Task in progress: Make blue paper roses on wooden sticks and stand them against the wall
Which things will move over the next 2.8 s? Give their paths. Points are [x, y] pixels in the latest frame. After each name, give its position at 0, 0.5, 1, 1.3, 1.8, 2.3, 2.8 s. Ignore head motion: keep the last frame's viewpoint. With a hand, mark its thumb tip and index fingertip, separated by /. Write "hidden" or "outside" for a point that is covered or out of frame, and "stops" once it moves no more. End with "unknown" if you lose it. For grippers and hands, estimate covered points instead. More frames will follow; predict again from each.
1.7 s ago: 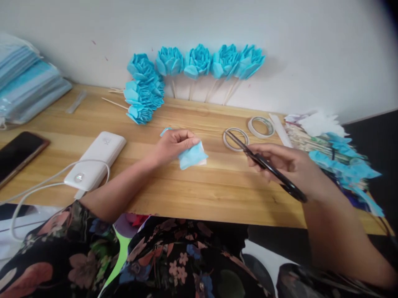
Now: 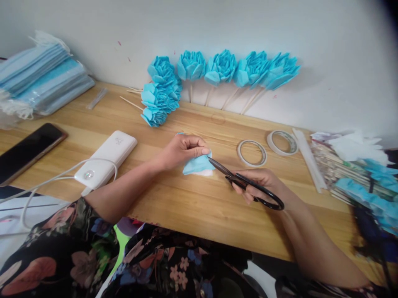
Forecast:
small blue paper piece: [199, 165] [198, 164] [200, 164] [202, 166] [199, 163] [197, 148] [205, 156]
black scissors: [247, 183] [245, 183] [245, 182] [243, 185] [239, 185] [232, 179] [230, 182]
left hand: [215, 152]/[206, 158] [214, 151]/[204, 157] [214, 152]/[205, 156] [216, 154]/[206, 158] [215, 151]/[204, 154] [206, 132]/[195, 139] [215, 143]/[204, 147]
right hand: [241, 191]/[223, 176] [241, 190]/[222, 182] [238, 192]/[223, 174] [247, 208]/[224, 178] [228, 204]/[223, 175] [234, 181]/[221, 171] [213, 169]/[217, 133]

